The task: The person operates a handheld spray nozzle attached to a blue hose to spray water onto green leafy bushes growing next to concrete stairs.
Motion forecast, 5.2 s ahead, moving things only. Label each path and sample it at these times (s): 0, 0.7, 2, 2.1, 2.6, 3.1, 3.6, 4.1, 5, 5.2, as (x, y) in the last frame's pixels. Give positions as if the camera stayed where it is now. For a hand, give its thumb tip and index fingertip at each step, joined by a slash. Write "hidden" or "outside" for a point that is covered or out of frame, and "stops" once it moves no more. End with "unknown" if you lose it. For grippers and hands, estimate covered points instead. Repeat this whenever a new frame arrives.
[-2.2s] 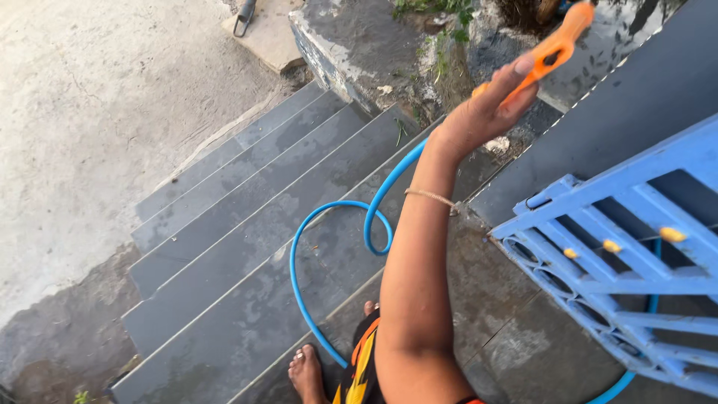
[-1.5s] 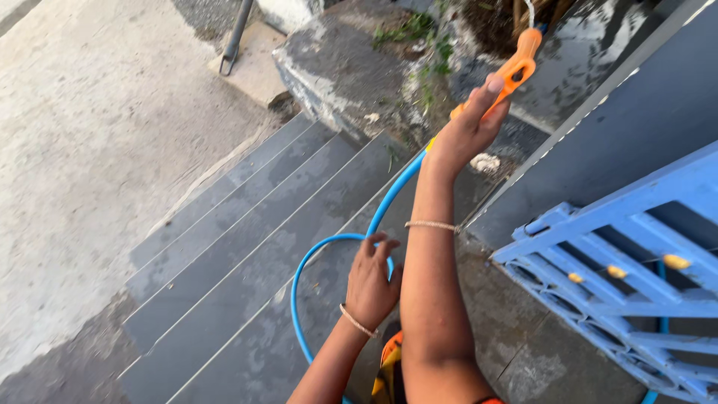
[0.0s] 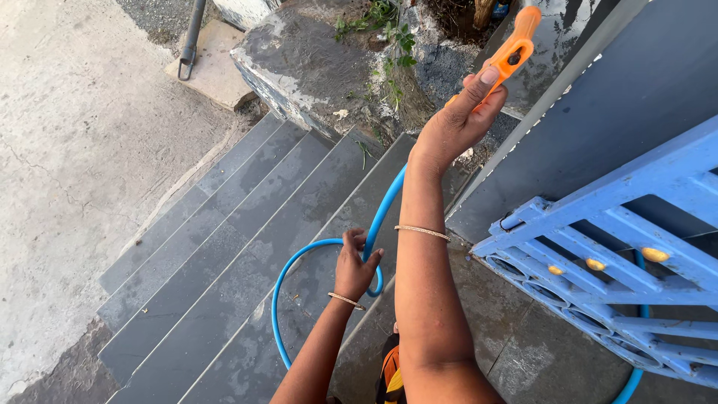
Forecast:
orange spray nozzle: (507, 58) (494, 72) (504, 73) (498, 72) (480, 64) (462, 67) (449, 74) (438, 75) stops
blue garden hose: (368, 245) (351, 242) (361, 235) (359, 233) (359, 232) (359, 232) (355, 228) (358, 233) stops
left hand: (383, 250)/(361, 231) (359, 248)/(355, 230) (381, 243)/(370, 209) (386, 247)/(366, 206) (384, 250)/(365, 207) (385, 252)/(366, 208) (386, 254)/(360, 205) (385, 255)/(369, 208) stops
right hand: (489, 79)/(477, 70) (449, 71)/(494, 48) (463, 73)/(508, 50) (457, 74)/(504, 51) (439, 70)/(486, 46) (424, 73)/(465, 44) (410, 81)/(457, 59) (404, 85)/(445, 63) (410, 82)/(450, 60) (406, 82)/(444, 58)

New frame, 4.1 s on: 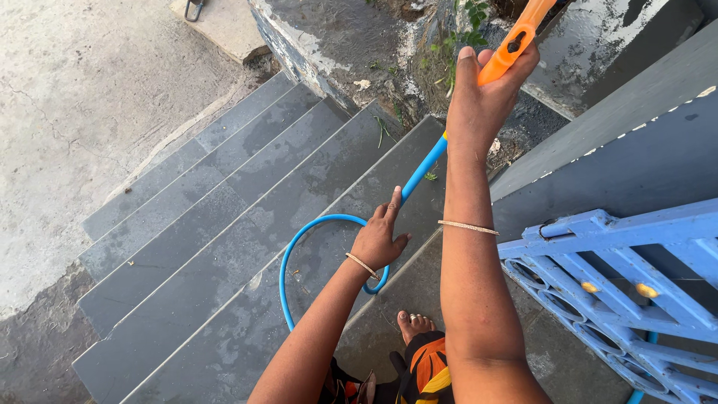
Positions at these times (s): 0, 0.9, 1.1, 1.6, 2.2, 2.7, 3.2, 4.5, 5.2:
orange spray nozzle: (512, 47) (517, 49) (513, 48) (515, 49) (519, 50) (531, 51) (531, 53) (506, 47) (517, 43)
right hand: (469, 54)/(523, 33) (476, 51)/(527, 31) (471, 52)/(521, 28) (475, 53)/(527, 33) (477, 53)/(531, 36) (488, 55)/(549, 40) (490, 60)/(547, 46) (465, 51)/(519, 34) (469, 41)/(536, 23)

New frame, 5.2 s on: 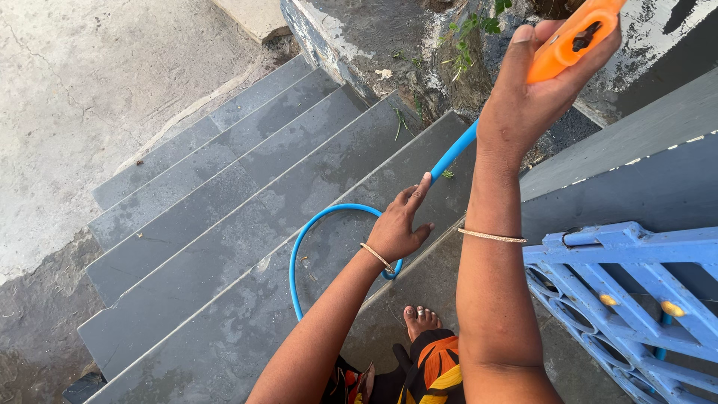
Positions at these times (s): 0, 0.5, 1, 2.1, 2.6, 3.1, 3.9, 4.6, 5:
orange spray nozzle: (579, 40) (584, 40) (553, 46) (635, 64) (642, 58) (663, 59) outside (666, 72) (595, 178)
blue garden hose: (406, 206) (406, 206) (400, 210) (410, 246) (409, 241) (413, 235) (437, 229) (422, 253) (396, 263)
left hand: (430, 230)/(427, 174) (431, 229)/(426, 174) (424, 238)/(413, 182) (434, 273)/(409, 232) (432, 289)/(417, 245) (417, 288)/(407, 246) (547, 180)/(543, 132) (469, 266)/(440, 210) (455, 238)/(449, 217)
right hand: (525, 34)/(604, 20) (533, 36)/(611, 22) (508, 52)/(569, 32) (578, 59)/(660, 46) (589, 50)/(681, 20) (607, 51)/(700, 27) (685, 52)/outside (609, 64)/(692, 14) (522, 177)/(604, 118)

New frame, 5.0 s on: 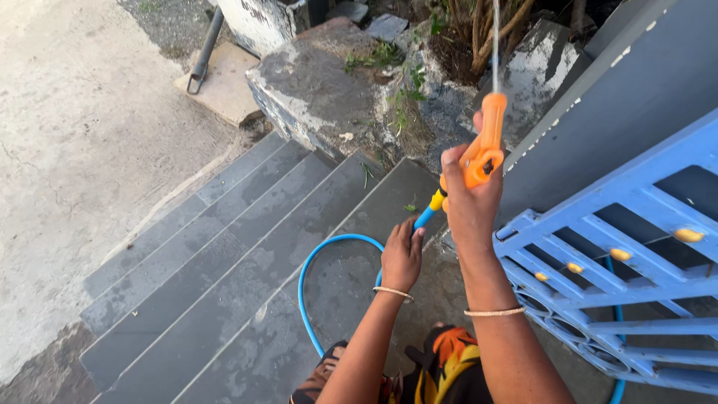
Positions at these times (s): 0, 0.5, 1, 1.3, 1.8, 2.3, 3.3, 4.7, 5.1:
orange spray nozzle: (482, 155) (506, 161) (487, 149) (457, 145) (429, 127) (489, 112) (524, 107) (541, 108) (536, 108)
blue garden hose: (379, 247) (389, 265) (389, 261) (391, 253) (388, 246) (391, 261) stops
left hand: (421, 231)/(415, 219) (440, 233)/(430, 241) (444, 229)/(435, 244) (437, 228)/(431, 240) (432, 216)/(420, 201) (452, 246)/(426, 204) (449, 266)/(430, 220) (440, 265)/(424, 224) (439, 267)/(423, 227)
right hand: (443, 160)/(479, 123) (462, 175)/(503, 144) (449, 175)/(495, 132) (424, 180)/(469, 126) (405, 162)/(428, 112) (461, 130)/(480, 108) (495, 122)/(520, 98) (508, 114)/(553, 95) (503, 116)/(547, 98)

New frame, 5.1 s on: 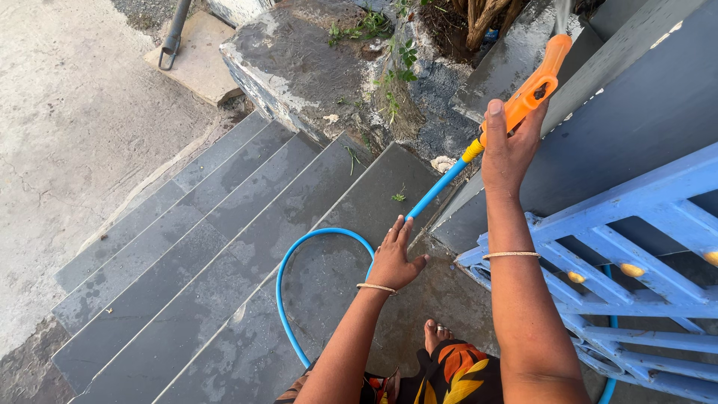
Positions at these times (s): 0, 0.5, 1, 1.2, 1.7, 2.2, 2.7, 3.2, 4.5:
orange spray nozzle: (531, 93) (527, 93) (526, 95) (524, 105) (509, 110) (406, 168) (432, 178) (443, 192) (389, 155)
blue garden hose: (372, 260) (372, 261) (369, 261) (369, 259) (361, 247) (336, 232) (336, 234) (335, 235) (335, 227)
left hand: (426, 261)/(409, 219) (426, 262)/(409, 220) (426, 261)/(408, 221) (423, 266)/(404, 226) (406, 238)/(392, 239) (409, 209)/(390, 185) (424, 220)/(406, 197) (416, 228)/(414, 215) (369, 197)/(392, 190)
right hand: (494, 103)/(543, 81) (490, 103)/(534, 82) (491, 106)/(535, 84) (497, 107)/(530, 91) (494, 110)/(503, 103) (421, 185)/(413, 166) (493, 339)/(478, 347) (433, 255)/(450, 220) (398, 235)/(405, 193)

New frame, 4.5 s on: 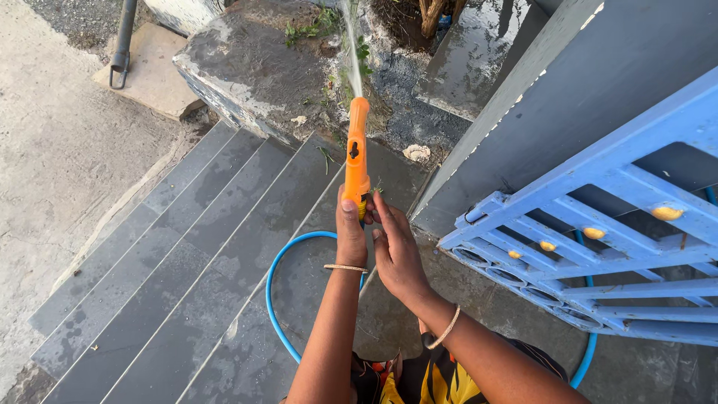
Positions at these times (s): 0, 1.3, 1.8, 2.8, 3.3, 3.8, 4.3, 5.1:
orange spray nozzle: (357, 157) (386, 171) (377, 157) (393, 130) (383, 136) (385, 140) stops
left hand: (343, 201)/(365, 190) (359, 216)/(388, 190) (356, 203)/(386, 179) (368, 194)/(389, 153) (351, 201)/(389, 155) stops
right hand: (376, 233)/(377, 193) (380, 252)/(394, 205) (376, 234)/(389, 193) (389, 217)/(402, 170) (382, 217)/(394, 172) (378, 218)/(395, 175) (379, 222)/(396, 180) (377, 224)/(395, 179)

